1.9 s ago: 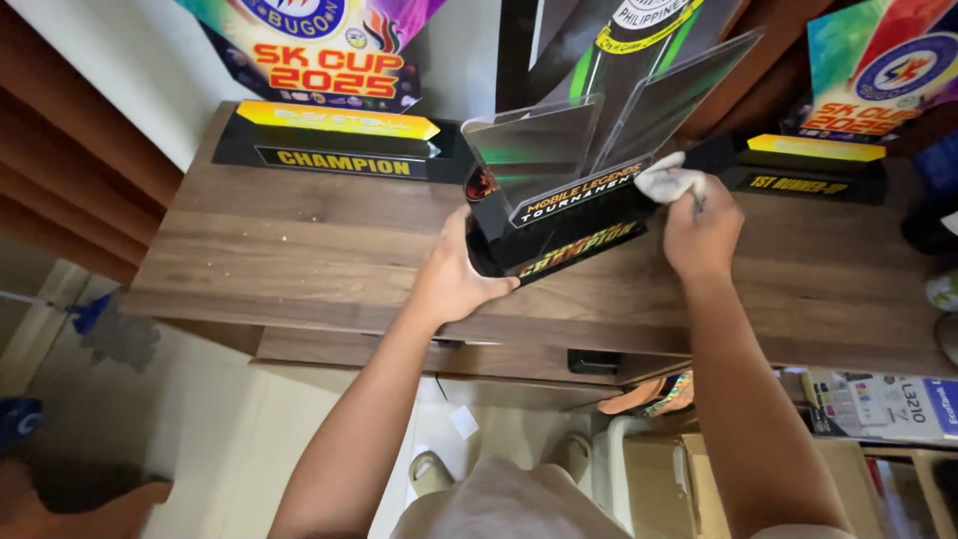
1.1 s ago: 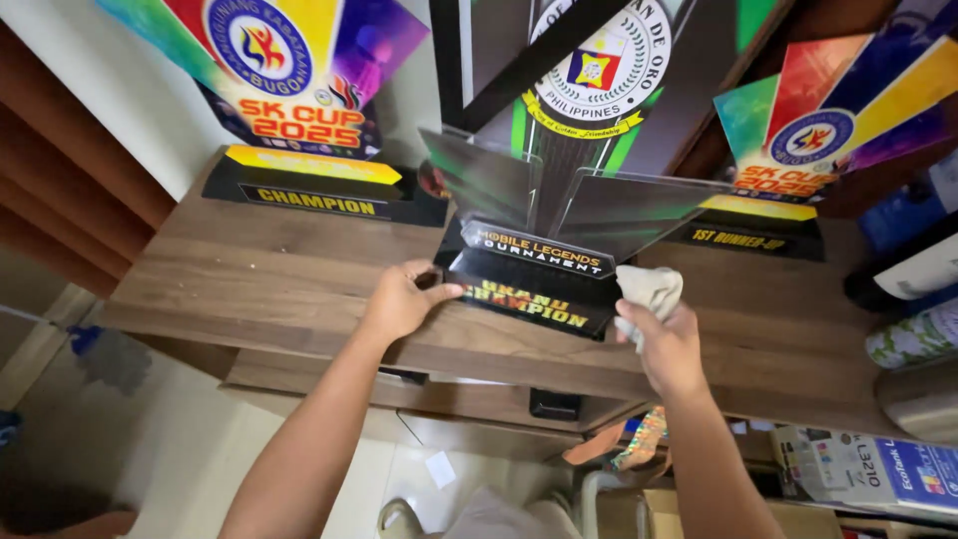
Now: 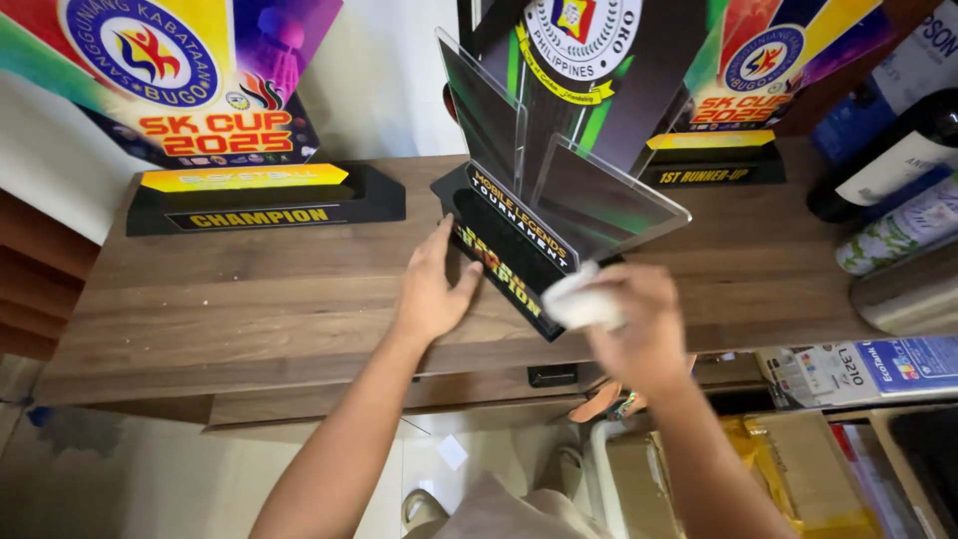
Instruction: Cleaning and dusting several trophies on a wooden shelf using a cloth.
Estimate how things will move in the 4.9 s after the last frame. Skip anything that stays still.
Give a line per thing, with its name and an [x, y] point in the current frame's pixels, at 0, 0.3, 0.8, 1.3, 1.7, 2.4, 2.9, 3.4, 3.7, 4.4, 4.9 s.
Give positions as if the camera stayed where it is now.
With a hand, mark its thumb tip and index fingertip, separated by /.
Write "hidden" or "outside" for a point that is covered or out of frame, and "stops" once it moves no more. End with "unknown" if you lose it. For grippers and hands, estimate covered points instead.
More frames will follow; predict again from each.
white cleaning cloth: [581, 301] [615, 277] [664, 267] [622, 296] [594, 328] [503, 372] [607, 251] [547, 266] [543, 266] [485, 295] [560, 268]
tall Mobile Legends grand champion trophy: [557, 150] [555, 154] [562, 136] [571, 140] [575, 141] [527, 199] [521, 161] [517, 161] [524, 166] [516, 185] [517, 180]
left hand: [470, 263]/[442, 215] [474, 269]/[444, 213] [485, 275]/[453, 222] [596, 400]/[530, 314] [559, 399]/[496, 318] [494, 385]/[441, 304] [480, 350]/[430, 269] [484, 351]/[435, 270] [479, 352]/[432, 270] [463, 354]/[419, 276] [461, 354]/[419, 272]
right hand: [600, 312]/[596, 288] [629, 290]/[610, 270] [667, 278]/[651, 267] [618, 274]/[602, 270] [593, 309]/[581, 304] [501, 364]/[490, 362] [597, 266]/[611, 239] [550, 278]/[544, 260] [547, 275]/[538, 259] [493, 310]/[481, 276] [555, 287]/[546, 265]

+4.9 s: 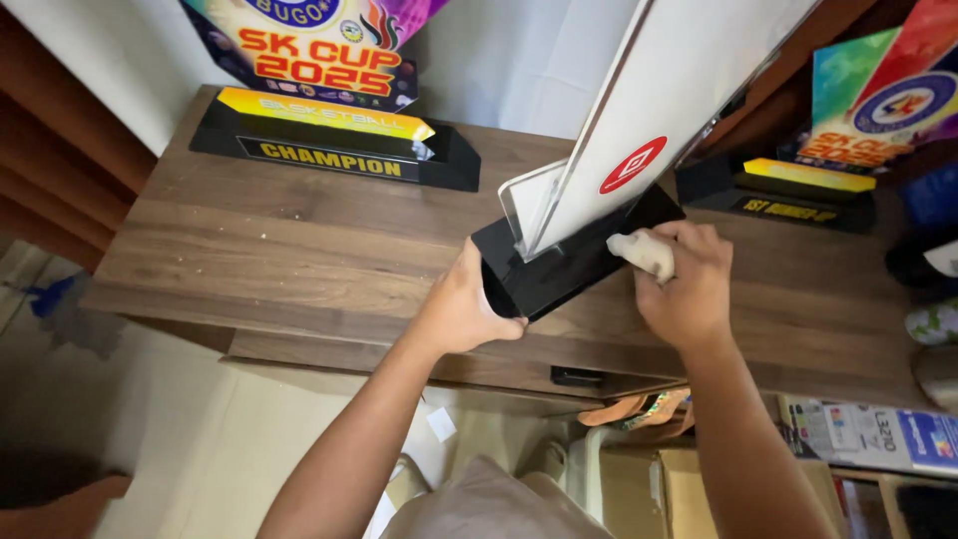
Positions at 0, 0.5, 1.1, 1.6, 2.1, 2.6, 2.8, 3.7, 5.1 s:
white cleaning cloth: [644, 252] [633, 260] [725, 229] [581, 338] [727, 281] [613, 292] [702, 262] [739, 275] outside
tall Mobile Legends grand champion trophy: [621, 150] [632, 148] [632, 148] [628, 149] [616, 131] [650, 120] [647, 122] [691, 74] outside
left hand: [521, 320]/[492, 228] [539, 318]/[503, 227] [536, 319]/[499, 231] [528, 313]/[498, 226] [525, 303]/[474, 210] [568, 284]/[582, 258] [559, 283]/[575, 264] [553, 233]/[550, 223] outside
right hand: [633, 270]/[630, 246] [621, 277]/[613, 259] [693, 238]/[698, 214] [588, 368]/[584, 323] [754, 282]/[734, 255] [632, 313]/[632, 266] [712, 266]/[692, 250] [744, 279]/[738, 268] [805, 34]/outside

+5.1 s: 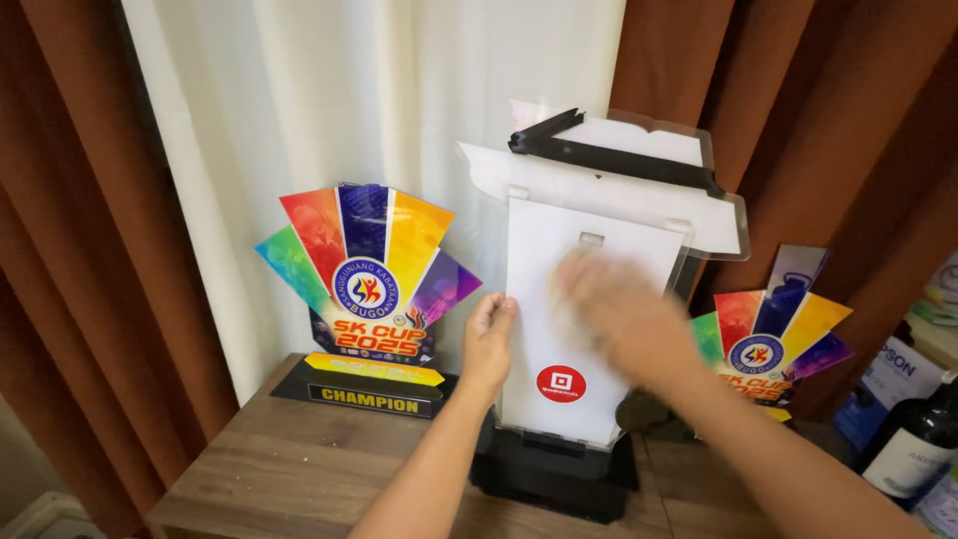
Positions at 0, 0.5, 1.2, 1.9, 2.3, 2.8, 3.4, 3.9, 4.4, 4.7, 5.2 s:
white cleaning cloth: [572, 299] [533, 248] [479, 185] [499, 383] [506, 411] [580, 403] [636, 358] [647, 329] [622, 436] [676, 452] [652, 474]
tall Mobile Legends grand champion trophy: [581, 307] [577, 313] [579, 307] [589, 315] [587, 311] [572, 312] [564, 311] [556, 303] [564, 325] [577, 350] [561, 388]
left hand: [512, 302]/[518, 312] [502, 311]/[517, 302] [507, 337]/[500, 324] [466, 346]/[483, 341] [473, 348]/[486, 346] [520, 323]/[505, 304] [521, 319]/[503, 317] [521, 323]/[492, 304] [548, 456]/[546, 429] [564, 487]/[564, 458] [575, 507]/[525, 462]
right hand: [597, 328]/[568, 287] [577, 273]/[543, 224] [512, 207]/[486, 170] [521, 408]/[498, 377] [530, 429]/[508, 394] [610, 416]/[585, 386] [664, 359]/[637, 340] [660, 366]/[648, 326] [653, 469]/[624, 436] [687, 472]/[666, 447] [650, 445]/[639, 439]

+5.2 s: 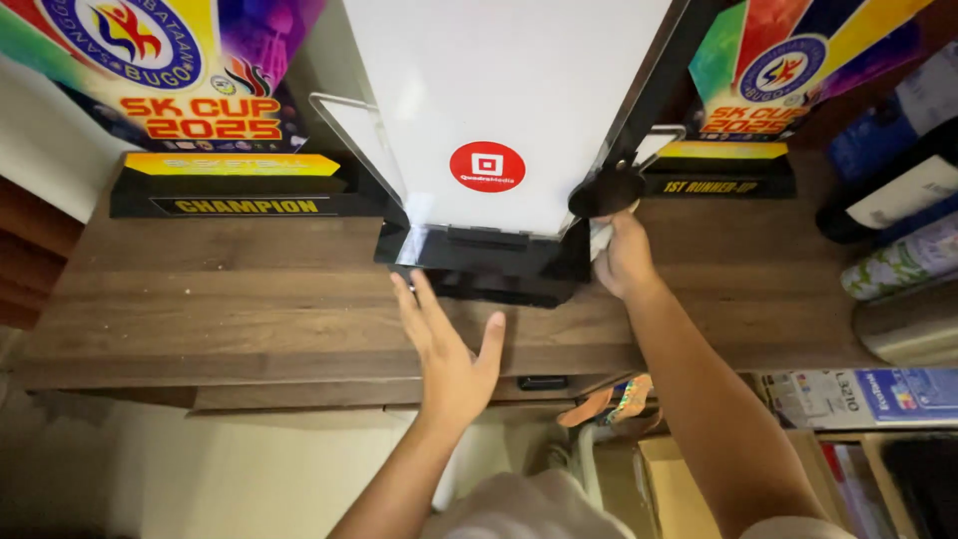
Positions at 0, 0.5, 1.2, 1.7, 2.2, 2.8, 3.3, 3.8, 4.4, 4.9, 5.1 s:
white cleaning cloth: [600, 238] [639, 266] [554, 320] [503, 302] [573, 235] [539, 234] [527, 230] [679, 281] [773, 192] [764, 190] [804, 204]
tall Mobile Legends grand champion trophy: [494, 142] [544, 152] [515, 162] [479, 102] [478, 37] [469, 46] [468, 52] outside stops
colorful SK Cup 1st runner-up trophy: [771, 90] [771, 90] [771, 90] [771, 90] [771, 90] [771, 90] [771, 90] [771, 90] [882, 54] [885, 55] [941, 95]
left hand: [500, 314]/[435, 268] [495, 314]/[447, 247] [435, 239]/[454, 232] [453, 328]/[385, 247] [410, 230]/[394, 197] [407, 208]/[382, 191] [403, 209]/[381, 191] [563, 355]/[552, 306] [688, 181]/[650, 114] [704, 215]/[665, 172] [690, 250]/[651, 210]
right hand: [603, 206]/[591, 198] [592, 276]/[593, 251] [512, 308]/[527, 296] [485, 290]/[491, 284] [560, 249]/[564, 227] [542, 238]/[556, 205] [536, 237]/[554, 204] [686, 282]/[694, 247] [799, 203]/[816, 173] [787, 196]/[798, 174] [810, 209]/[812, 181]

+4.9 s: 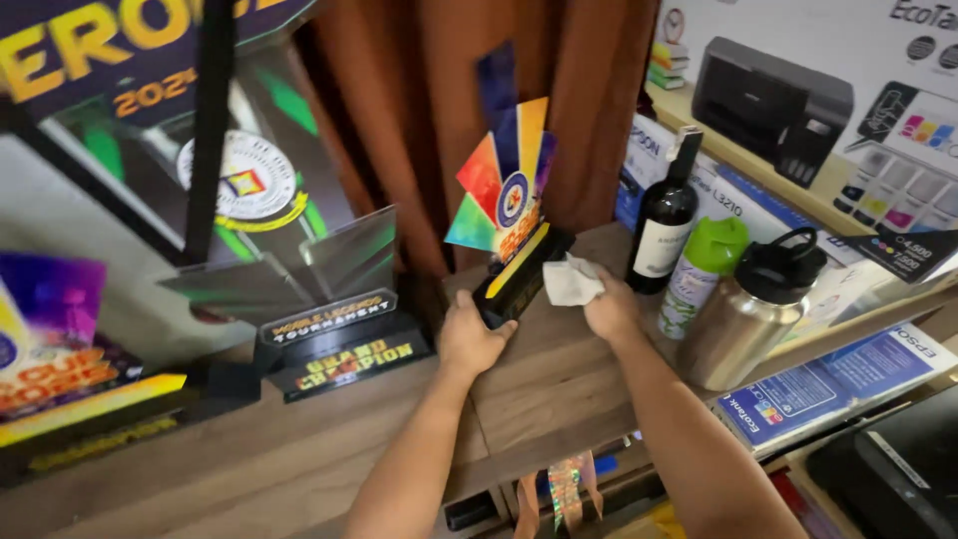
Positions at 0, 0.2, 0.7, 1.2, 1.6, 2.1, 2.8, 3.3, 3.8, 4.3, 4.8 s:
white cleaning cloth: [570, 281] [601, 283] [601, 355] [385, 454] [273, 497] [423, 443] [366, 508] [329, 517] [386, 473] [347, 499] [443, 479]
colorful SK Cup 1st runner-up trophy: [512, 202] [518, 230] [435, 351] [403, 365] [415, 362] [399, 363] [380, 380] [389, 372] [404, 357] [408, 355] [387, 363]
left hand: [514, 325]/[472, 302] [507, 360]/[466, 337] [353, 497]/[330, 431] [292, 523]/[267, 453] [290, 527]/[274, 448] [308, 525]/[280, 458] outside/[279, 485] outside/[279, 479] outside/[276, 471] outside/[274, 467] outside/[252, 490]
right hand: [586, 281]/[589, 262] [607, 285]/[596, 264] [605, 341]/[615, 336] [390, 462]/[385, 442] [288, 524]/[273, 492] [430, 449]/[423, 429] [378, 520]/[355, 491] outside/[322, 512] [411, 493]/[373, 471] [381, 528]/[334, 506] [456, 488]/[457, 468]

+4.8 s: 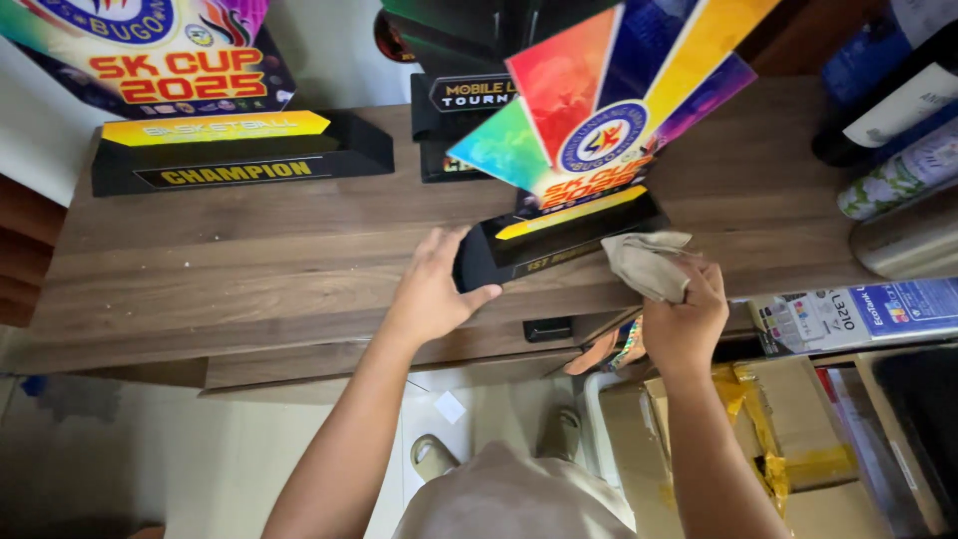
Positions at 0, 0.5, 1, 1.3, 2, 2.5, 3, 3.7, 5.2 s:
white cleaning cloth: [650, 264] [666, 202] [690, 232] [835, 145] [784, 30] outside [676, 96] [654, 157] [758, 49]
colorful SK Cup 1st runner-up trophy: [602, 142] [580, 151] [583, 168] [626, 166] [673, 178] [656, 171] [643, 161] [691, 109] [662, 151]
left hand: [496, 291]/[467, 225] [514, 295]/[478, 240] [518, 302]/[482, 248] [545, 219]/[521, 171] outside outside outside outside [645, 24]/[643, 31]
right hand: [662, 275]/[670, 257] [664, 214]/[661, 195] [690, 238]/[691, 222] [825, 143]/[849, 124] [740, 75]/[788, 5] [680, 70]/[684, 29] [670, 133]/[688, 58] [628, 174]/[642, 130] [678, 103]/[733, 36]

